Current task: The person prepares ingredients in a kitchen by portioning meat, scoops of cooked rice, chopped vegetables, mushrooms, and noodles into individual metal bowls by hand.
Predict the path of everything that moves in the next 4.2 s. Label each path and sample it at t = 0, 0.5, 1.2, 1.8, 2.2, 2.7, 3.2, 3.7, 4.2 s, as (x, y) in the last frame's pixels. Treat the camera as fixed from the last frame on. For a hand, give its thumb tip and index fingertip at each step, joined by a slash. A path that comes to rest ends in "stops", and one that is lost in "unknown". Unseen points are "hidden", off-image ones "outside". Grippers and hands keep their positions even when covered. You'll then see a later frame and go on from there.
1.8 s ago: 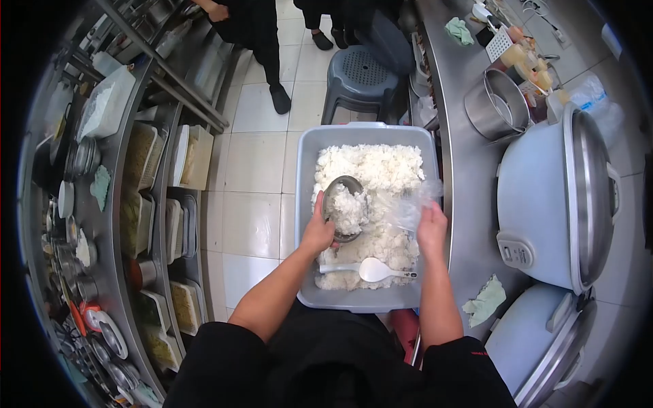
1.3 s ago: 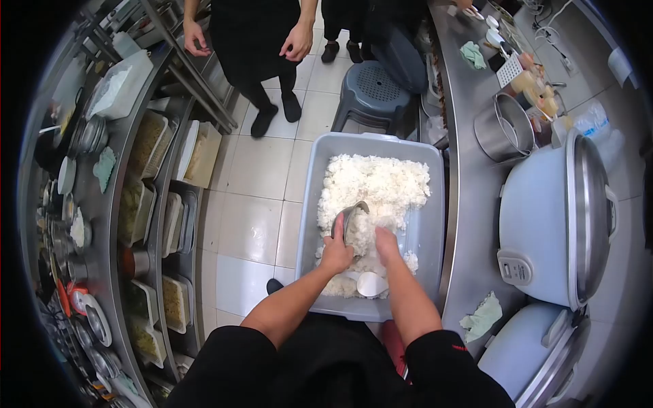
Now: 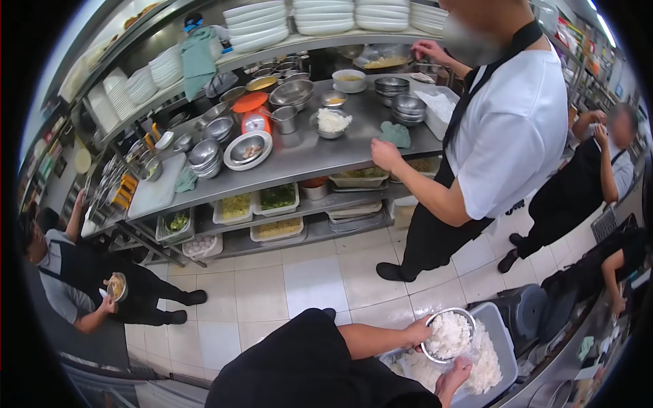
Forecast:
metal bowl of white rice: (448, 335) (354, 225) (242, 93) (246, 95) (245, 97) (248, 101) (316, 83) (367, 107) (366, 107)

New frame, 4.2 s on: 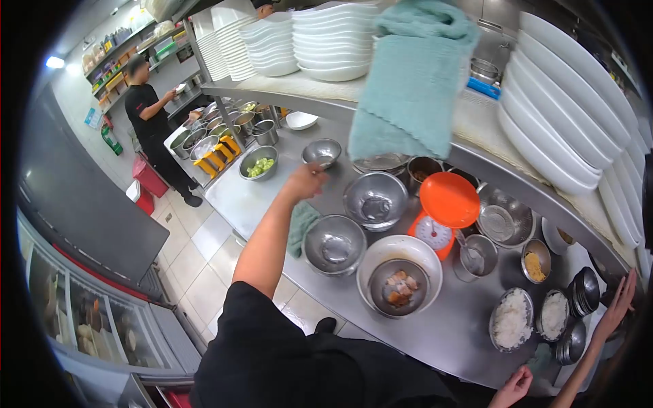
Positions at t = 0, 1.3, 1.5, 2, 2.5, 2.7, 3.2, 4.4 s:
small metal bowl: (321, 154) (268, 233) (296, 283) (313, 260) (226, 190) (233, 188) (245, 197) (249, 205)
green wiping cloth: (301, 226) (284, 281) (263, 283) (267, 300) (283, 235) (296, 239) stops
metal bowl of broccoli: (259, 163) (259, 163) (259, 163) (259, 163) (259, 163) (259, 163) (302, 145) hidden
left hand: (328, 178)/(325, 173) (227, 229)/(221, 234) (247, 265)/(242, 265) (255, 267)/(258, 260) (188, 190)/(186, 193) (201, 181)/(197, 188) (211, 179)/(207, 185) (222, 179)/(217, 181)
right hand: (519, 371)/(518, 370) (268, 289)/(269, 272) (261, 291)/(255, 278) (254, 326)/(253, 311) (264, 249)/(268, 236) (256, 197)/(273, 192) (309, 157)/(310, 161) (290, 121)/(292, 126)

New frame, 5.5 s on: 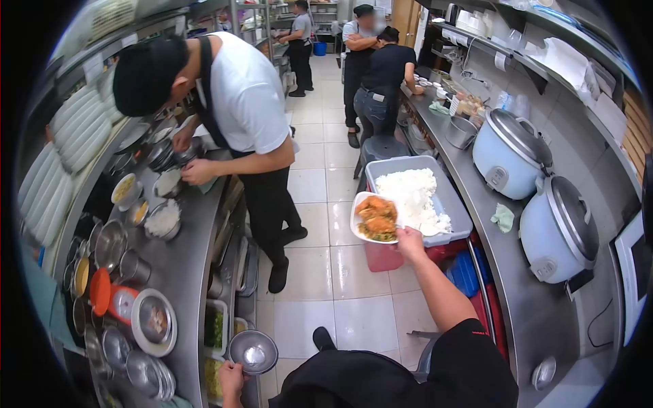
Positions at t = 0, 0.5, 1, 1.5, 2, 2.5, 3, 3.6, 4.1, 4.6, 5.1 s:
small metal bowl: (253, 352) (277, 277) (298, 301) (298, 312) outside hidden outside hidden hidden hidden hidden
white dish of fried food: (377, 218) (427, 134) (435, 122) hidden hidden hidden hidden hidden hidden hidden hidden
left hand: (239, 364)/(238, 369) (266, 282)/(265, 285) (295, 298)/(302, 309) (299, 324)/(299, 331) outside unknown
right hand: (397, 230)/(392, 232) (435, 143)/(431, 147) (430, 124)/(428, 126) (353, 172)/(353, 175) (241, 328)/(242, 325) outside unknown

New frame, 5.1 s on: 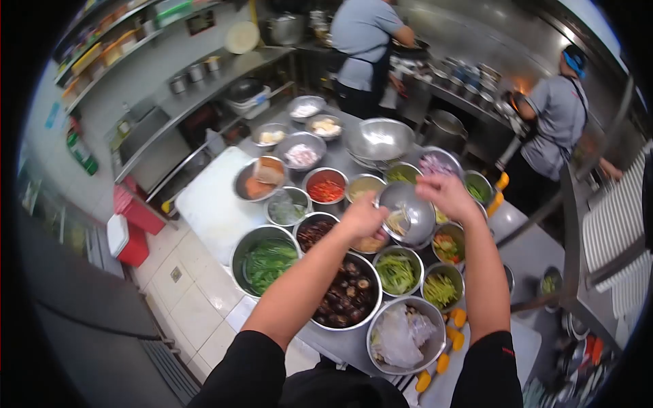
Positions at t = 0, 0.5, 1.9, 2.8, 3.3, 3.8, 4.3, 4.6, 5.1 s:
small metal bowl: (405, 213) (376, 225) (526, 379) (480, 352) stops
large metal bowl: hidden hidden hidden (575, 357) (578, 355) (546, 360) (216, 357) (214, 333) (243, 299)
handful of dark mushrooms: hidden hidden hidden hidden hidden hidden hidden (341, 288) (361, 291)
pinch of ginger slices: (396, 221) (366, 240) (510, 379) (466, 347) stops
left hand: (382, 210)/(380, 198) (350, 226)/(352, 208) (359, 298)/(381, 274) (572, 365)/(575, 349) (591, 347)/(591, 342) (532, 378)/(527, 360) (219, 377)/(208, 358) (213, 356)/(205, 335) (232, 325)/(219, 291)
right hand: (426, 184)/(426, 180) (458, 212)/(460, 210) (535, 379)/(533, 375) outside outside outside (344, 325)/(336, 302) (338, 303)/(330, 286) (345, 272)/(338, 281)

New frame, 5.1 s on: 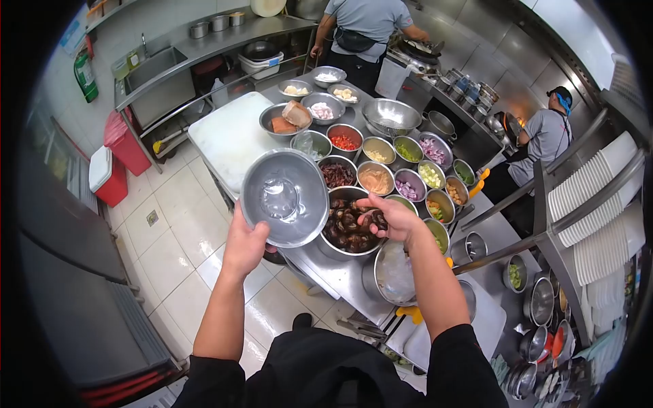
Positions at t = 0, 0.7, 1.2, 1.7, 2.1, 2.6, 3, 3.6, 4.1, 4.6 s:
large metal bowl: (285, 198) (421, 281) (486, 334) stops
handful of dark mushrooms: (375, 218) (412, 283) (480, 334) stops
medium metal bowl: (527, 380) (527, 380) (527, 379) (526, 378) (525, 377) outside outside (448, 395) (469, 393) (468, 391)
left hand: (266, 224)/(256, 192) (406, 298)/(418, 273) (475, 358)/(467, 347) (440, 406)/(435, 399) outside outside outside (445, 399)/(441, 389) (467, 392)/(464, 387) (466, 390)/(462, 386)
right hand: (371, 194)/(359, 205) (496, 276)/(490, 264) (531, 341)/(535, 342) (532, 374)/(536, 371) (530, 376)/(536, 372) outside/(513, 405) (456, 385)/(463, 375) (469, 378)/(473, 373) (479, 386)/(481, 381) (477, 381)/(484, 376)

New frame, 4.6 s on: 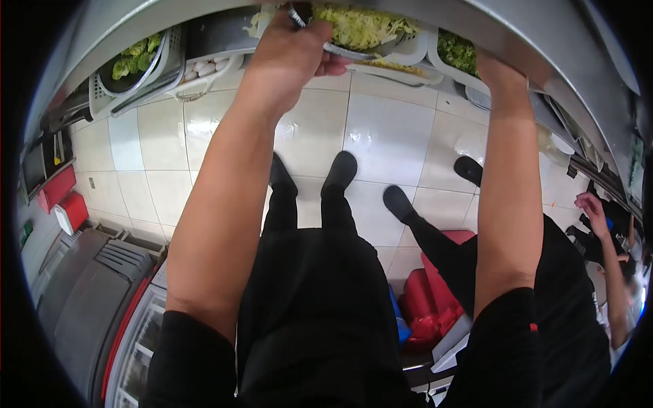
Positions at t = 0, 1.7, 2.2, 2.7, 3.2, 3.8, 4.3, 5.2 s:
medium metal bowl: (352, 29) (165, 93) (359, 87) (635, 223) hidden hidden hidden hidden
handful of shredded cabbage: (359, 27) (215, 94) (354, 111) hidden hidden hidden hidden hidden
handful of chopped greens: (475, 56) (198, 77) (329, 96) (624, 219) hidden hidden hidden hidden
left hand: (329, 27)/(321, 21) (187, 112)/(191, 83) (299, 102)/(292, 67) (630, 230)/(614, 197) unknown
right hand: (454, 29)/(465, 12) (346, 123)/(355, 102) (461, 39)/(466, 35) (627, 218)/(634, 194) unknown

